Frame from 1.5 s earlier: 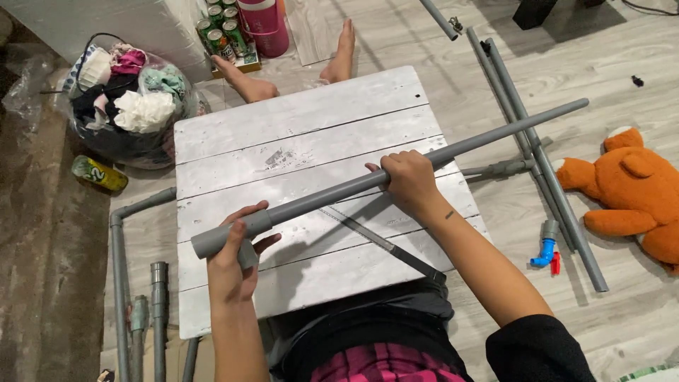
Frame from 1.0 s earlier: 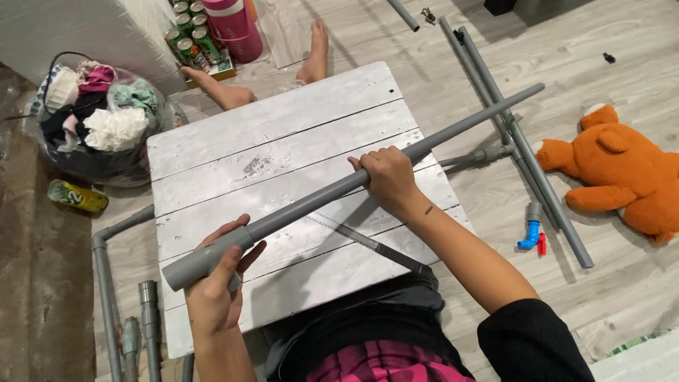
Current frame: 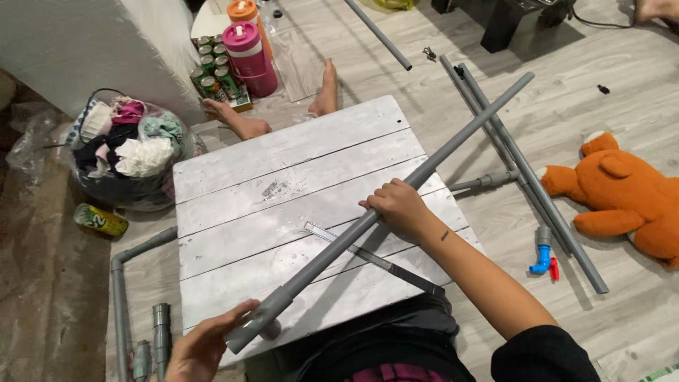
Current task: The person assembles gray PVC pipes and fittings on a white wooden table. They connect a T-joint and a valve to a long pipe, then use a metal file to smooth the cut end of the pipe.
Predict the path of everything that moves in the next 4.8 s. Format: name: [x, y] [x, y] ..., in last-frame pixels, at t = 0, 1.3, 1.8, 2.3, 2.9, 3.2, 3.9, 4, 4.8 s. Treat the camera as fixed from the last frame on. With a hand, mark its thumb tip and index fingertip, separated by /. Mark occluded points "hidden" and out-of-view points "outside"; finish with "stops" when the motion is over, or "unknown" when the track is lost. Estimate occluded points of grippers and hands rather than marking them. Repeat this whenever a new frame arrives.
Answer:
long gray PVC pipe: [418, 177] [302, 160] [231, 177] [213, 198] [214, 161] [227, 158] [265, 160] [257, 166] [334, 220]
gray PVC T-joint: [261, 319] [282, 335] [264, 330] [285, 316] [299, 284] [309, 286] [273, 307] [239, 326] outside
blue valve with red handle and gray socket: [544, 255] [544, 251] [526, 252] [523, 250] [530, 224] [412, 259] [394, 260] [405, 249] [514, 206]
left hand: [204, 344]/[239, 322] [303, 346]/[296, 304] [257, 317]/[276, 303] [303, 320]/[279, 277] [313, 280]/[287, 241] [323, 281]/[300, 240] [296, 306]/[286, 268] [263, 324]/[256, 281] outside
right hand: [362, 204]/[375, 210] [522, 268]/[540, 257] [529, 266]/[541, 273] [529, 260]/[551, 250] [533, 238]/[567, 222] [435, 268]/[453, 241] [415, 264]/[429, 237] [425, 259]/[441, 230] [534, 210]/[557, 187]

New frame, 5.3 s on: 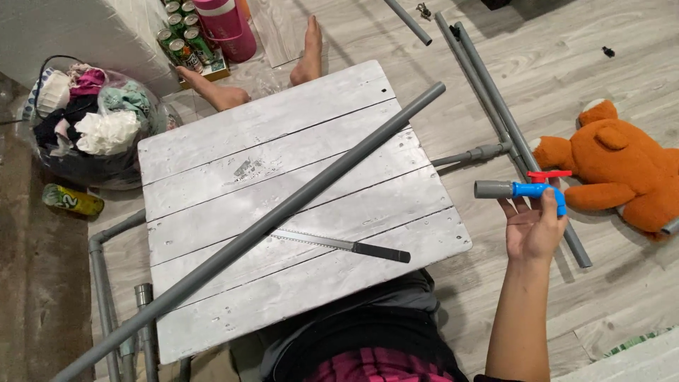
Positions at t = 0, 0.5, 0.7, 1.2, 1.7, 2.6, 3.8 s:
long gray PVC pipe: [265, 226] [258, 236] [259, 234] [220, 257] [233, 267] stops
blue valve with red handle and gray socket: [523, 190] [517, 190] [520, 189] [516, 191] [510, 193] [505, 193] [499, 194]
left hand: [69, 376]/[69, 333] [217, 282]/[203, 244] [272, 249]/[251, 227] [218, 270]/[205, 256] [216, 285]/[198, 267] [218, 286]/[198, 270] [223, 286]/[201, 269]
right hand: [549, 191]/[552, 177] [542, 193]/[537, 187] [545, 193]/[539, 186] [542, 194]/[533, 186] [535, 194]/[526, 187] [529, 193]/[517, 186] [520, 189]/[505, 185]

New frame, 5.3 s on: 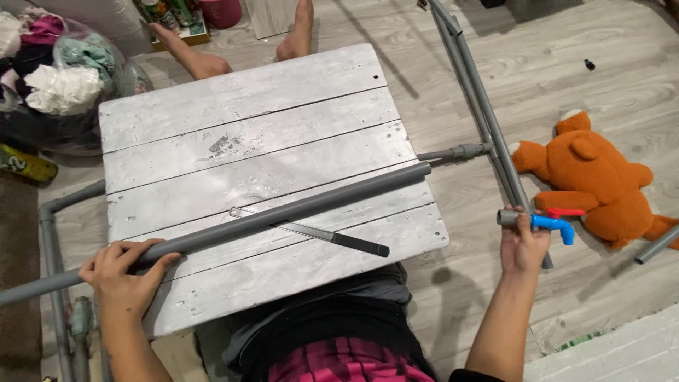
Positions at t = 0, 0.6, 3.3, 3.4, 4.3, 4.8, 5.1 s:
long gray PVC pipe: [191, 243] [233, 229] [250, 211] stops
blue valve with red handle and gray socket: [541, 221] [498, 245] [459, 270] stops
metal saw blade with black handle: [314, 232] [314, 232] [314, 232] [314, 232] [376, 235] [422, 224] [320, 150]
left hand: [182, 257]/[155, 244] [228, 239]/[216, 223] unknown
right hand: [522, 217]/[537, 211] [484, 251]/[497, 255] [314, 204]/[302, 189] [328, 208]/[315, 196] [434, 259]/[432, 245] [487, 243]/[467, 226] [355, 202]/[366, 199]

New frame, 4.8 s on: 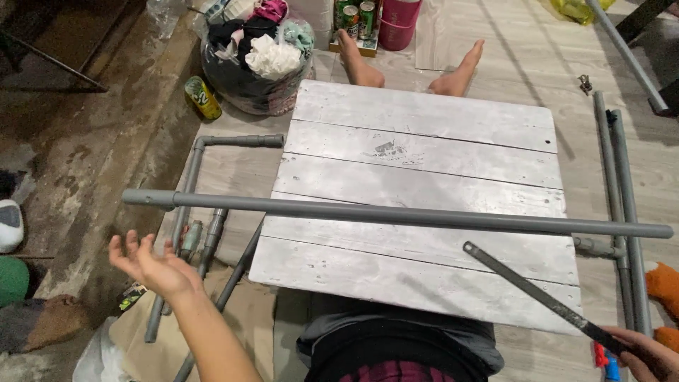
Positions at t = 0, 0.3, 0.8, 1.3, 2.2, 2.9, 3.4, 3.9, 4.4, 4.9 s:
long gray PVC pipe: [414, 216] [414, 216] [430, 222] [438, 258] [439, 264] [505, 254] [538, 233] [495, 258] [474, 249] [449, 233]
gray PVC T-joint: [150, 198] [150, 198] [164, 218] [161, 230] [153, 244] [285, 313] [204, 274] [205, 281] [279, 245] [279, 245]
metal saw blade with black handle: [546, 300] [520, 192] [375, 211] [387, 256] [377, 251] [426, 238] [504, 207] [409, 236] [342, 282] [489, 259]
left hand: [145, 242]/[117, 234] [156, 218]/[127, 217] [163, 204]/[136, 215] [141, 220]/[160, 237] [125, 245]/[155, 230] [208, 340]/[223, 326] [86, 264]/[118, 257] [179, 270]/[163, 271] [201, 247]/[205, 235] [235, 222]/[227, 214]
right hand: [625, 354]/[603, 326] [531, 252]/[539, 254] [414, 236]/[425, 226] [426, 265]/[430, 263] [429, 275]/[439, 259] [481, 236]/[493, 246] [542, 217]/[545, 231] [463, 253]/[476, 242] [391, 249]/[408, 243] [506, 297]/[501, 287]

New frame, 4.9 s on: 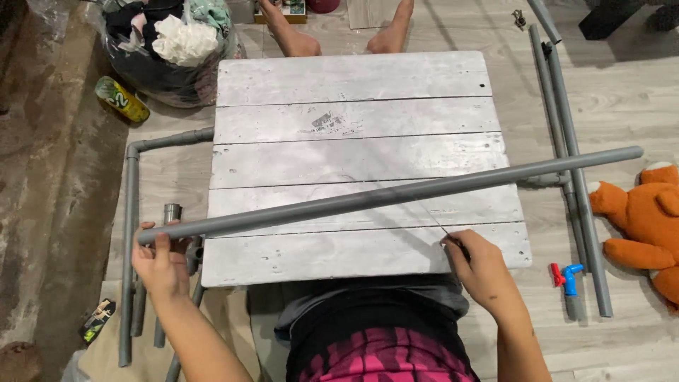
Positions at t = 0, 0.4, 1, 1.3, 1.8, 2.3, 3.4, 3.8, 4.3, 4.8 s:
long gray PVC pipe: [393, 195] [395, 190] [372, 196] [372, 197] [369, 198] stops
metal saw blade with black handle: [430, 215] [407, 200] [399, 199] [400, 197] [401, 197] [401, 198] [400, 199] [422, 193] [430, 192] [429, 192]
left hand: [162, 231]/[153, 224] [166, 234]/[140, 224] [352, 217]/[367, 185] [354, 218]/[367, 186] [360, 218]/[366, 186] [376, 231]/[382, 223] [376, 209]/[371, 185] stops
right hand: [449, 248]/[444, 240] [430, 257]/[433, 259] [425, 254]/[431, 264] [424, 252]/[431, 262] [425, 254]/[434, 263] [425, 253]/[434, 264] [426, 253]/[429, 249] [447, 249]/[451, 248] [454, 247]/[459, 255] [453, 250]/[460, 255]

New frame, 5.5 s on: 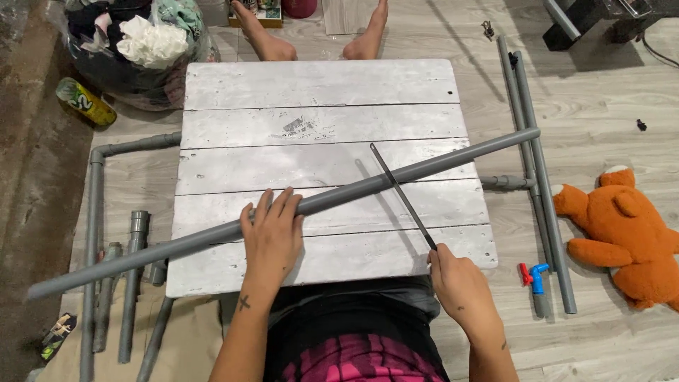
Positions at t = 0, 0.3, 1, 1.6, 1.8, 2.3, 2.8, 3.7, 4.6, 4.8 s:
long gray PVC pipe: [299, 208] [279, 207] [278, 208] [278, 209] [278, 209] [278, 209] [279, 208] [265, 167] [281, 150] [283, 155]
metal saw blade with black handle: [406, 203] [408, 199] [415, 198] [412, 198] [411, 198] [409, 198] [422, 193] [461, 185] [473, 184] [475, 186]
left hand: [299, 217]/[298, 197] [278, 219]/[276, 197] [279, 220]/[276, 197] [278, 219]/[275, 196] [278, 220]/[275, 196] [278, 220]/[275, 196] [278, 220]/[276, 197] [244, 164]/[245, 168] [261, 153]/[276, 133] [286, 164]/[274, 149]
right hand: [432, 258]/[438, 267] [433, 257]/[438, 265] [434, 255]/[440, 263] [430, 256]/[438, 266] [428, 255]/[436, 267] [429, 255]/[436, 264] [440, 249]/[446, 251] [473, 246]/[470, 249] [482, 246]/[479, 247] [485, 247]/[480, 248]

